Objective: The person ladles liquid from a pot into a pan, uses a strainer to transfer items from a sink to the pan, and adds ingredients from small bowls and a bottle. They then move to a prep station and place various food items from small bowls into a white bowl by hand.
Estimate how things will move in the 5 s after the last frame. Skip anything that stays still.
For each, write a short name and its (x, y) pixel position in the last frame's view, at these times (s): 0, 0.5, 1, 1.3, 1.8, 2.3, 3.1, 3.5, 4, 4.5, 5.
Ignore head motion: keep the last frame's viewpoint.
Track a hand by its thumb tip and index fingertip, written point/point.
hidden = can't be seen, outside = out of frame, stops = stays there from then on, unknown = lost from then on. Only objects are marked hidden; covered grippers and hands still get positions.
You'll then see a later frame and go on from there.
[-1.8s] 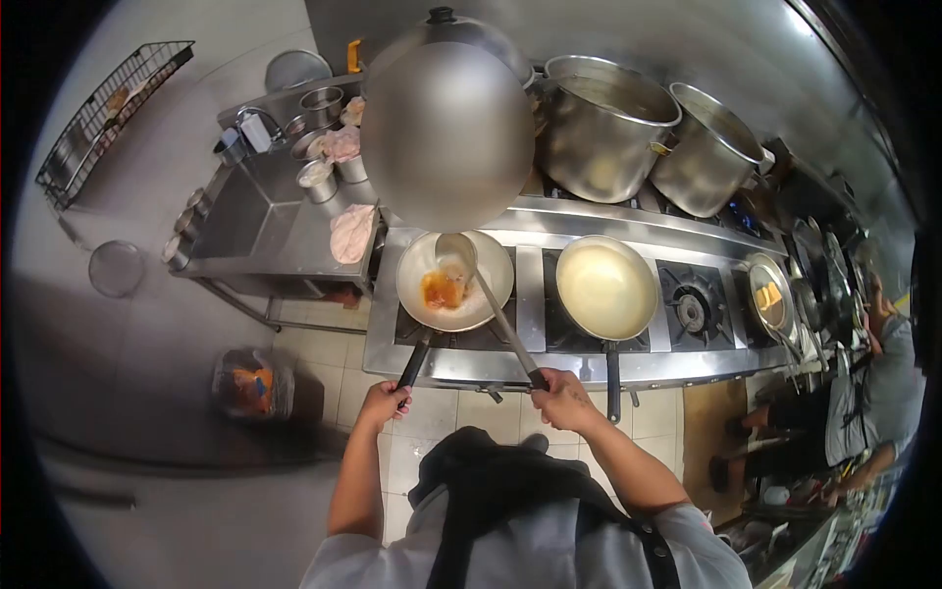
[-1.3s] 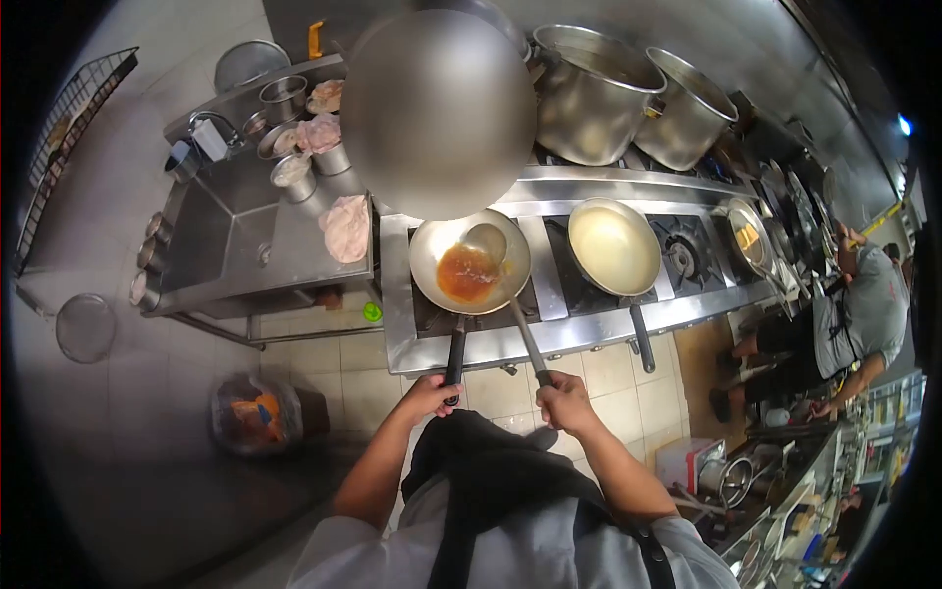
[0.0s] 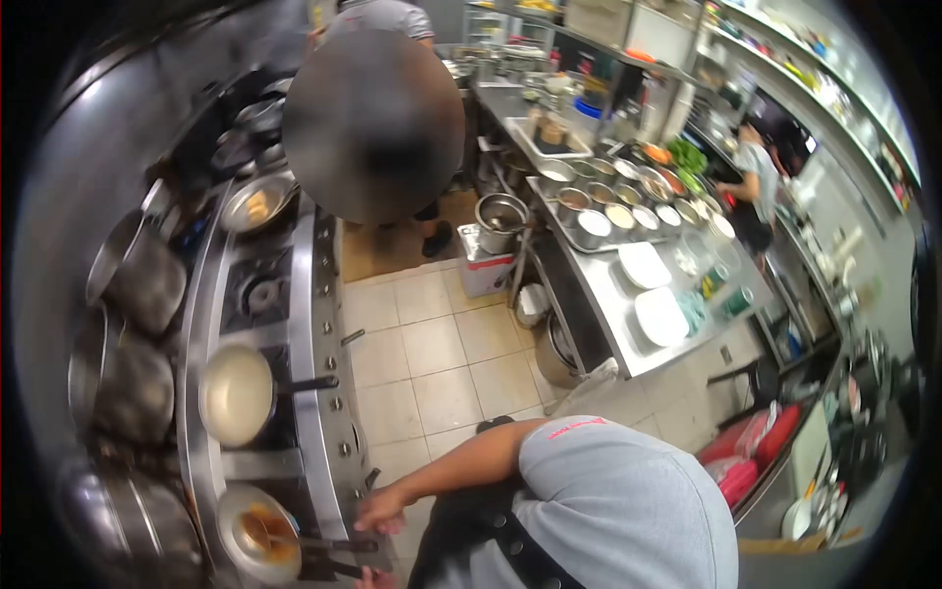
handful of golden-brown food pieces: hidden hidden hidden hidden hidden (605, 186) (424, 362) (284, 493) (266, 543) (266, 543) hidden
left hand: (364, 568)/(371, 565) (415, 488)/(422, 491) (461, 383)/(466, 392) (473, 354)/(476, 364) (479, 348)/(483, 357) (470, 394)/(477, 402) (454, 528)/(460, 530) (447, 580)/(451, 579) (431, 587)/(435, 585) (444, 585)/(452, 587) (399, 474)/(406, 481)
right hand: (360, 522)/(376, 526) (584, 198)/(580, 196) (605, 181)/(605, 179) (596, 193)/(594, 193) (594, 192)/(593, 191) (602, 180)/(600, 180) (469, 216)/(467, 221) (269, 492)/(261, 496) (241, 506)/(242, 512) (224, 486)/(228, 498) (509, 229)/(505, 239)

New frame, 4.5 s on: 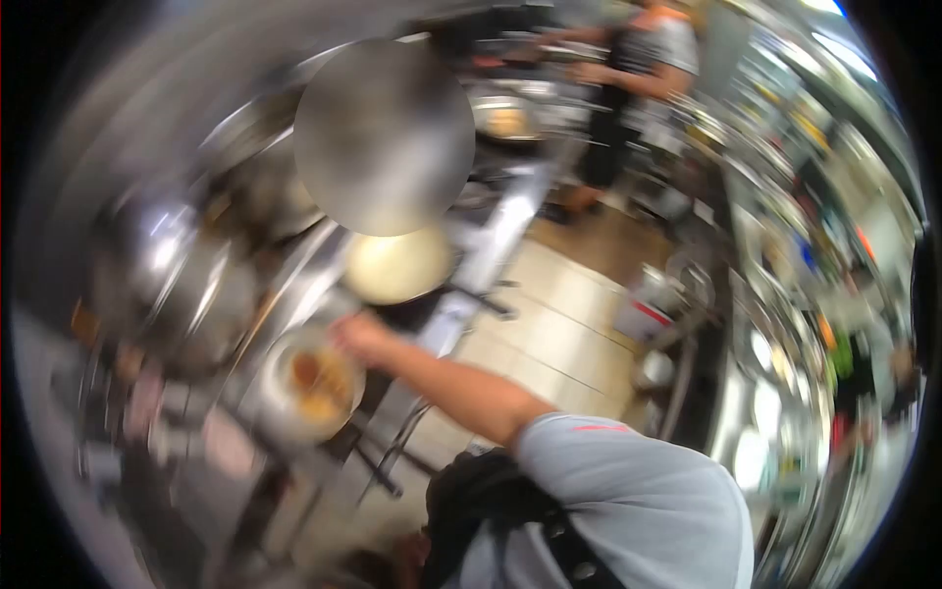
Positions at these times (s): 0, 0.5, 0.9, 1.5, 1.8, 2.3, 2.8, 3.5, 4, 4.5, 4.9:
left hand: (422, 533)/(425, 538) (485, 423)/(483, 433) (592, 398)/(585, 406) (605, 380)/(593, 382) (584, 352)/(575, 336) (630, 301)/(619, 280) (638, 303)/(629, 303) (665, 333)/(658, 335) (640, 411)/(633, 412) (588, 440)/(584, 439) (687, 328)/(686, 326)
right hand: (340, 321)/(333, 333) (727, 309)/(718, 314) (791, 318)/(791, 318) (785, 321)/(786, 319) (803, 314)/(807, 308) (838, 304)/(846, 309) (852, 357)/(854, 363) (778, 464)/(778, 471) (778, 466)/(778, 468) (773, 468)/(777, 468) (827, 433)/(828, 436)

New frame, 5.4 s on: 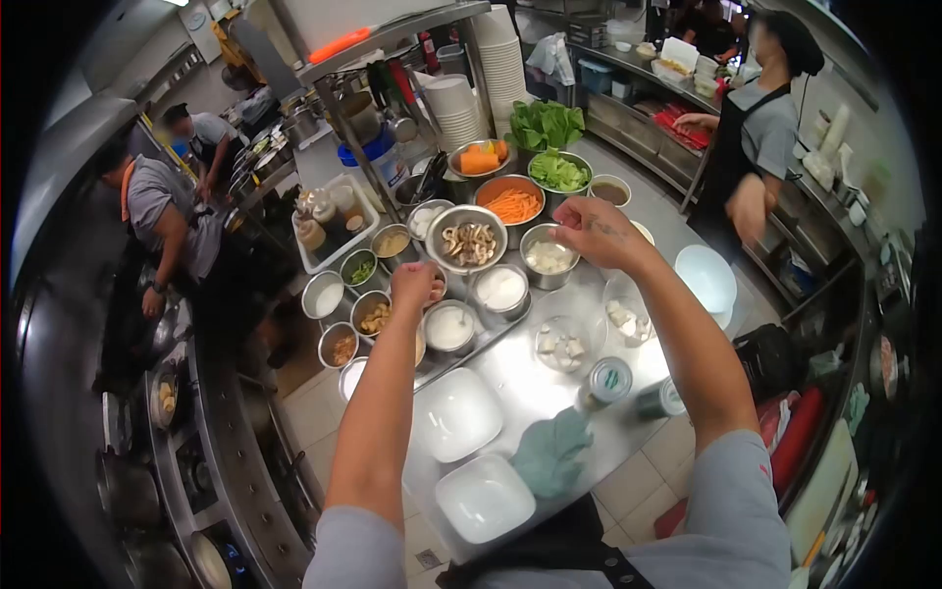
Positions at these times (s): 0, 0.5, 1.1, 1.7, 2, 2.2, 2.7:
steel bowl of sliced mushrooms: (467, 239) (404, 268) (417, 276) (417, 276) (417, 276) (417, 276) hidden
pinch of dark food pieces: hidden hidden hidden hidden hidden (449, 175) (149, 470)
left hand: (432, 261)/(425, 263) (390, 284)/(389, 287) (386, 299)/(383, 303) (371, 581)/(375, 580) outside outside outside
right hand: (553, 232)/(562, 220) (509, 220)/(506, 215) (470, 237)/(470, 237) (464, 249)/(466, 244) (467, 215)/(473, 218) (451, 163)/(455, 166) (140, 470)/(142, 455)

